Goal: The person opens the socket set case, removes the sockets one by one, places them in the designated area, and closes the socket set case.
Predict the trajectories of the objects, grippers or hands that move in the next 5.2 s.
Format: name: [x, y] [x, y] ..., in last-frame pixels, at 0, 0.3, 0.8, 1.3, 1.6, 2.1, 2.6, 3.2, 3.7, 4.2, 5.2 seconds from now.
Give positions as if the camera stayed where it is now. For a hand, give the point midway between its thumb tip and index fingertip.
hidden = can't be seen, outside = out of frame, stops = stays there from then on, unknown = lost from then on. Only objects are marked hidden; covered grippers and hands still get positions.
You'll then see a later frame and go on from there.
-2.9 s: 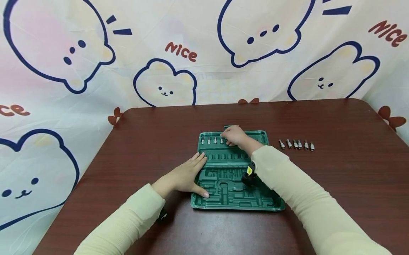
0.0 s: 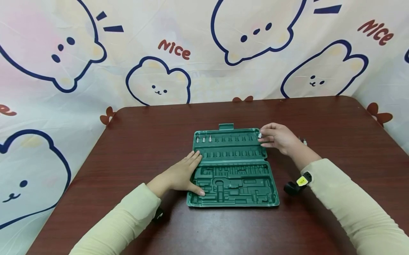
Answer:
silver bit socket: [260, 135] [275, 136] [302, 136] [313, 141] stops
right hand: [256, 130] [271, 131] [299, 130] [308, 135] [306, 139] [306, 138] [305, 139] [307, 139] [308, 133] [279, 129] [215, 136]

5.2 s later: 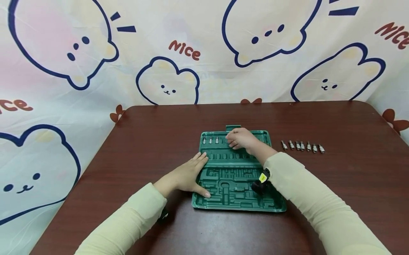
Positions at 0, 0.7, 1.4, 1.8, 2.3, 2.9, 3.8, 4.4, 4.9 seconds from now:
silver bit socket: [217, 140] [217, 140] [217, 140] [217, 141] [217, 141] [218, 138] [250, 139] [280, 141] [307, 145]
right hand: [222, 137] [214, 135] [212, 136] [212, 134] [212, 136] [214, 133] [245, 133] [275, 135] [302, 138]

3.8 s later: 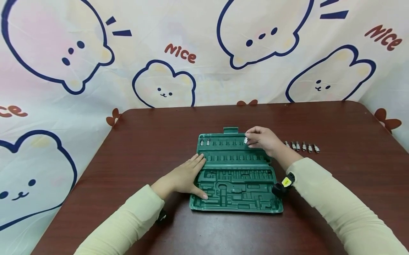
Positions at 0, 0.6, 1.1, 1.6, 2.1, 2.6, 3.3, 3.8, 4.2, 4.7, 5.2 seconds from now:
silver bit socket: [246, 140] [276, 142] [302, 145] [318, 145] [322, 148] stops
right hand: [241, 134] [271, 136] [297, 139] [314, 139] [316, 142] [318, 142] [316, 143] [321, 140] [305, 134] [272, 133] [242, 135]

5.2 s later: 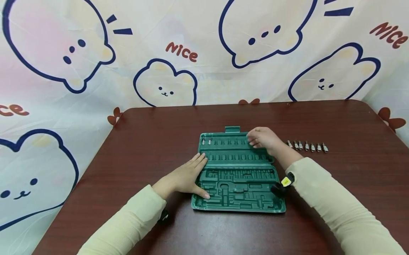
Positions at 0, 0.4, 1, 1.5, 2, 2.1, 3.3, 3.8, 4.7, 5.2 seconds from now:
silver bit socket: [210, 142] [210, 142] [210, 142] [209, 141] [209, 142] [210, 141] [219, 137] [236, 138] [279, 139] [306, 141]
right hand: [244, 134] [224, 137] [210, 135] [205, 136] [204, 135] [205, 135] [215, 132] [232, 132] [275, 133] [302, 135]

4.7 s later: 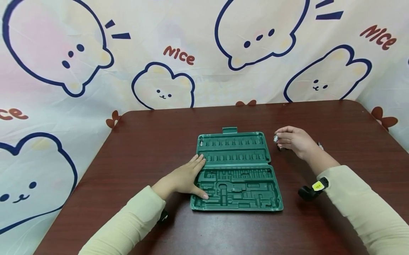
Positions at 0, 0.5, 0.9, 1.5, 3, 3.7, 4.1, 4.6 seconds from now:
silver bit socket: [275, 139] [301, 140] [318, 141] hidden [327, 148] stops
right hand: [271, 133] [298, 134] [315, 135] unknown

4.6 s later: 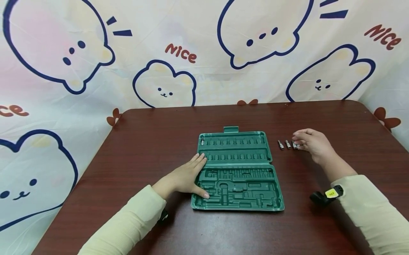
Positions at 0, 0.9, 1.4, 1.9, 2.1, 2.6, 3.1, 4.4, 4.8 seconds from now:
silver bit socket: [203, 142] [203, 142] [203, 142] [203, 142] [203, 142] [202, 141] [202, 141] [211, 137] [228, 135]
right hand: [290, 133] [238, 133] [214, 137] [203, 136] [200, 135] [198, 140] [198, 135] [208, 133] [224, 130]

